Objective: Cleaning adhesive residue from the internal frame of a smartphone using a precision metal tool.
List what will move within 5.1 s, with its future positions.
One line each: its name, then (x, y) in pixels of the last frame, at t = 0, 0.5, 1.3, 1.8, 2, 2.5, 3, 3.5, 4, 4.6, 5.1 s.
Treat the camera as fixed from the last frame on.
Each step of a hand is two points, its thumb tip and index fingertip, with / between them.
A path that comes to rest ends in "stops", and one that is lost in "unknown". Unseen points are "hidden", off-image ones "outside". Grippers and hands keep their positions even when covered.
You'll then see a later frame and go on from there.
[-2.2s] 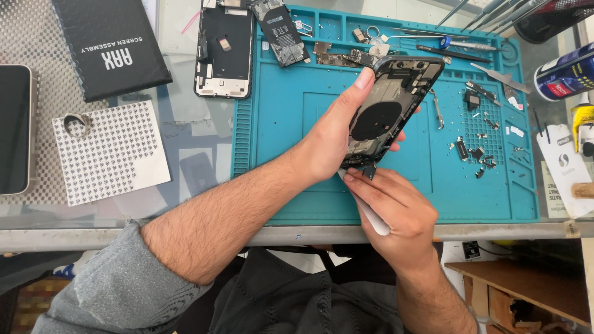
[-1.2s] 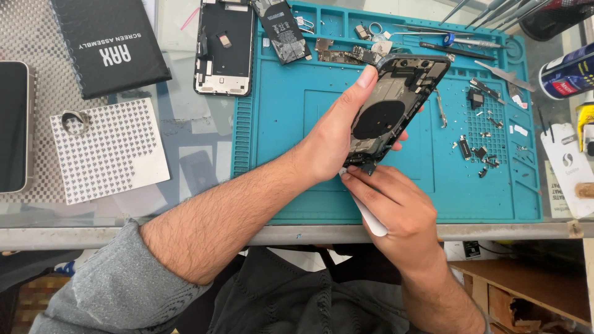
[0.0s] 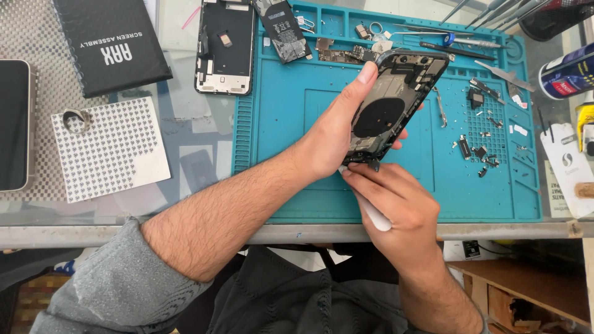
wide flat metal pry tool: (370, 208) (369, 202) (394, 197) (387, 204) stops
right hand: (352, 183)/(346, 175) (351, 174)/(348, 171) (376, 177)/(373, 178) (369, 180)/(369, 177) (369, 181)/(369, 178) (365, 177)/(368, 181) (365, 180)/(365, 179) (367, 180)/(362, 176) (370, 181)/(367, 177) stops

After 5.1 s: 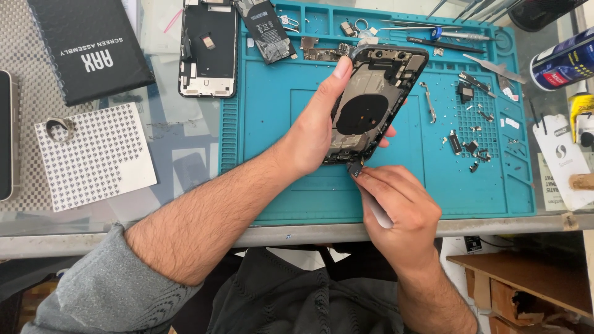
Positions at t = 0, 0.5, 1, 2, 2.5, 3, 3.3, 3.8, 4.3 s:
open smartphone back housing: (370, 106) (372, 105) (371, 106) (370, 106) (374, 110) (372, 107) (369, 106) (361, 99) (365, 130)
wide flat metal pry tool: (375, 206) (378, 204) (373, 206) (368, 210) (369, 207) (366, 207) (372, 209) (417, 197) (446, 135)
left hand: (343, 62)/(399, 105) (344, 62)/(403, 101) (343, 62)/(403, 102) (341, 63)/(401, 103) (348, 68)/(404, 103) (344, 63)/(398, 110) (344, 65)/(394, 99) (340, 55)/(392, 80) (334, 94)/(395, 104)
right hand: (359, 179)/(356, 178) (361, 177)/(359, 178) (354, 177)/(355, 178) (350, 179)/(348, 176) (351, 175)/(349, 176) (352, 181)/(348, 177) (357, 172)/(349, 180) (383, 175)/(374, 172) (432, 152)/(407, 174)

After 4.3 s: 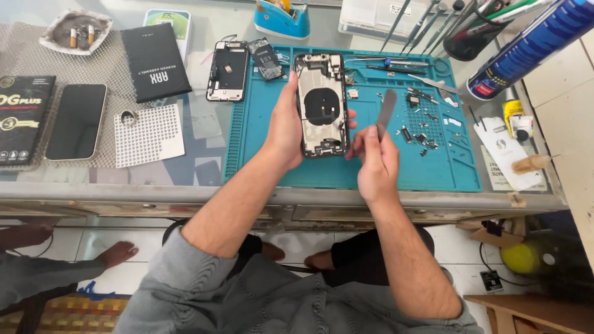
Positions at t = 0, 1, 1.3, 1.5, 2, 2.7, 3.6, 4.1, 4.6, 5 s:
open smartphone back housing: (322, 105) (321, 131) (327, 147) (333, 142) (327, 96) (319, 101) (317, 109) (314, 115) stops
wide flat metal pry tool: (384, 116) (416, 115) (404, 76) (390, 55) (424, 4) (363, 51) (365, 49) (365, 54) (360, 57) (359, 57)
left hand: (298, 74)/(344, 91) (282, 100)/(318, 118) (302, 83)/(336, 133) (345, 85)/(366, 133) (326, 50)/(353, 81) (318, 55)/(357, 91) (316, 62)/(350, 106) (315, 69)/(344, 110) stops
right hand: (375, 129)/(360, 147) (366, 122)/(383, 133) (358, 102)/(384, 106) (349, 90)/(377, 92) (387, 45)/(380, 31) (349, 70)/(352, 71) (351, 73)/(354, 71) (348, 76)/(348, 77) stops

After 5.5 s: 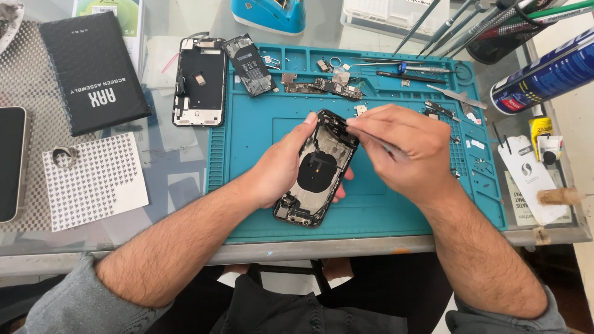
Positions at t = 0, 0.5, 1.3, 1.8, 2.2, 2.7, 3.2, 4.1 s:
wide flat metal pry tool: (382, 143) (381, 134) (425, 70) (417, 79) stops
thin metal scraper with narrow tip: (458, 96) (458, 96) (458, 96) (472, 79) (487, 59) (476, 118) (401, 129) (393, 141)
left hand: (321, 113)/(352, 154) (322, 117)/(350, 151) (313, 105)/(351, 152) (315, 107)/(354, 149) (313, 108)/(363, 138) (297, 100)/(357, 99) (296, 97)/(351, 104) (297, 99)/(351, 105)
right hand: (354, 121)/(352, 129) (357, 121)/(357, 121) (445, 77)/(442, 67) (451, 94)/(455, 87) (482, 74)/(505, 49) (426, 103)/(426, 82) (375, 120)/(371, 120) (363, 128)/(361, 126)

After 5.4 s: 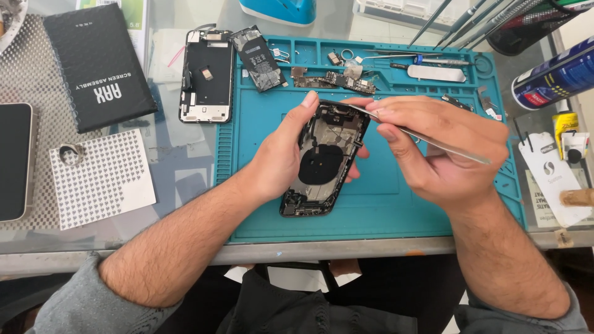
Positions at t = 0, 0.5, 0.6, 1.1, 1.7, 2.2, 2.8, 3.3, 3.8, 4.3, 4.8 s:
open smartphone back housing: (324, 161) (323, 161) (323, 161) (324, 162) (324, 163) (325, 164) (326, 166) (328, 166) (317, 157) (331, 175) (337, 212)
thin metal scraper with narrow tip: (422, 136) (415, 134) (410, 142) (414, 142) (416, 140) (414, 143) (409, 142) (420, 140) hidden hidden hidden
left hand: (314, 93)/(369, 102) (314, 92)/(369, 102) (312, 94)/(367, 104) (315, 94)/(371, 106) (318, 95)/(373, 104) (318, 96)/(370, 106) (321, 97)/(375, 109) (322, 101)/(369, 106) (306, 90)/(358, 99) (333, 107)/(371, 113) (329, 152)/(380, 157)
right hand: (381, 123)/(383, 115) (378, 120)/(375, 117) (374, 128)/(371, 119) (379, 126)/(376, 121) (382, 124)/(378, 119) (381, 125)/(373, 121) (374, 130)/(369, 121) (383, 126)/(376, 119) (406, 292)/(406, 303) (293, 280)/(313, 283) (291, 266)/(295, 257)

